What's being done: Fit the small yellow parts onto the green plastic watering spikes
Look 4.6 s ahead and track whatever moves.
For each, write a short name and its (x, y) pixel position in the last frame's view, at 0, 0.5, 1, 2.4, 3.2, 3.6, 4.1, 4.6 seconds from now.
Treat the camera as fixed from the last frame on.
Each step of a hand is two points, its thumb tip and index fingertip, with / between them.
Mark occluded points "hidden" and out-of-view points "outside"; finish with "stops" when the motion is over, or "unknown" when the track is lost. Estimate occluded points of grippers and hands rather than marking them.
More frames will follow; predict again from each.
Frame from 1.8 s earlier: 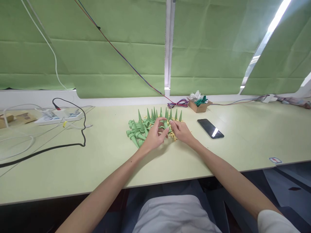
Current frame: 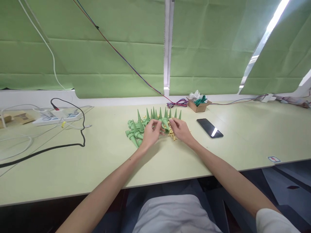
green plastic watering spike: (166, 124) (168, 129) (167, 131) (164, 129) (164, 130) (164, 130) (163, 128) (163, 128)
left hand: (164, 121)/(161, 124) (168, 122)/(166, 130) (170, 127)/(166, 125) (169, 126)/(164, 118) (170, 127)/(165, 119) (170, 128)/(165, 120) stops

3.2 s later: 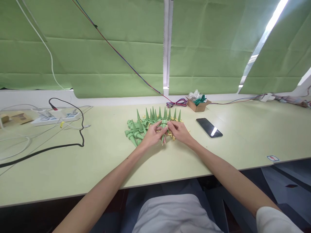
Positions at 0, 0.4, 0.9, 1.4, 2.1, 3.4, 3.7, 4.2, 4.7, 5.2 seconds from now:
left hand: (169, 127)/(164, 119) (170, 128)/(164, 120) (169, 128)/(163, 119) (171, 129)/(163, 119) (171, 130)/(164, 120) (171, 131)/(169, 122) (171, 131)/(171, 124) stops
right hand: (168, 123)/(170, 133) (166, 124)/(171, 133) (167, 124)/(171, 132) (166, 124)/(172, 132) (164, 126)/(168, 132) (166, 126)/(167, 126) stops

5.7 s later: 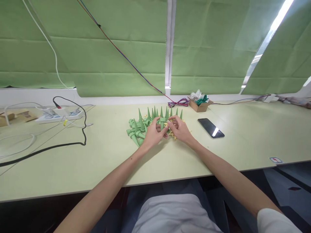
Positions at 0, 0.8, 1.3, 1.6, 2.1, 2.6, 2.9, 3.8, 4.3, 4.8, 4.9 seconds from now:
green plastic watering spike: (162, 127) (168, 130) (168, 131) (168, 131) (167, 131) (167, 130) (168, 132) (166, 129) (164, 133) stops
left hand: (170, 126)/(164, 118) (169, 126)/(164, 123) (169, 127)/(166, 124) (170, 126)/(163, 125) (169, 126)/(161, 127) (168, 126)/(161, 126) (170, 126)/(162, 125) (166, 127)/(165, 127) (169, 126)/(171, 127) (170, 126)/(172, 126) (170, 127)/(172, 124)
right hand: (168, 122)/(168, 122) (170, 121)/(175, 129) (170, 120)/(174, 128) (169, 121)/(174, 129) stops

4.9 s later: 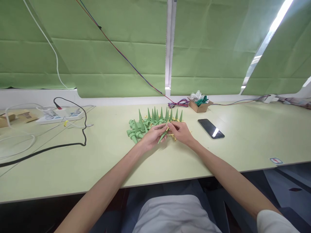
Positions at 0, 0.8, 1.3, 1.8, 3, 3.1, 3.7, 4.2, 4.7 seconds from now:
green plastic watering spike: (163, 134) (163, 134) (164, 134) (164, 133) (163, 125) (162, 126) (166, 137) (164, 140) (164, 140)
left hand: (170, 127)/(173, 125) (170, 127)/(173, 123) (169, 126)/(173, 123) (170, 126)/(173, 123) (169, 125)/(164, 118) (168, 124)/(162, 117) (165, 128)/(160, 130) (163, 131)/(162, 135) (162, 128)/(163, 128)
right hand: (168, 124)/(175, 132) (167, 124)/(173, 132) (167, 124)/(173, 133) (167, 125)/(173, 133) (169, 122)/(175, 130) (169, 121)/(175, 130) (171, 120)/(175, 127) (174, 119)/(176, 126) (175, 127)/(175, 130)

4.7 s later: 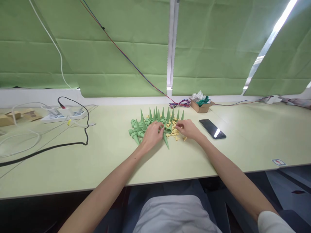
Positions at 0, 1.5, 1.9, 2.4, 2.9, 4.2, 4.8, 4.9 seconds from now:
small yellow valve part: (176, 127) (173, 130) (169, 129) (166, 128) (167, 126) (171, 124) stops
left hand: (164, 128)/(165, 128) (167, 127)/(167, 131) (169, 127)/(168, 134) (167, 125)/(165, 133) (166, 128)/(166, 128) (164, 125)/(166, 127) (163, 125)/(165, 124) (163, 124)/(164, 124)
right hand: (177, 127)/(177, 130) (175, 129)/(175, 133) (171, 129)/(170, 132) (168, 128)/(169, 130) (170, 126)/(170, 128) (173, 123)/(172, 127) (171, 125)/(171, 128) (171, 126)/(171, 128)

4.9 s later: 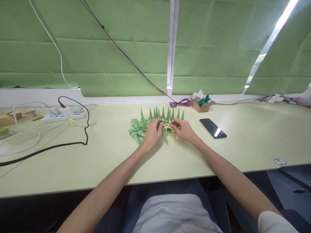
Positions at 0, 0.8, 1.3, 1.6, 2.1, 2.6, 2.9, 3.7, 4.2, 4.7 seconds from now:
green plastic watering spike: (164, 135) (166, 133) (164, 129) stops
left hand: (163, 124)/(164, 123) (167, 125)/(166, 123) (168, 131)/(168, 124) stops
right hand: (171, 125)/(171, 128) (170, 126)/(170, 128) (169, 125)/(171, 130) (168, 126)/(170, 130) (169, 127)/(170, 130) (169, 125)/(174, 133) (168, 125)/(173, 132) (169, 126)/(175, 133) (169, 126)/(169, 128) (170, 125)/(171, 129)

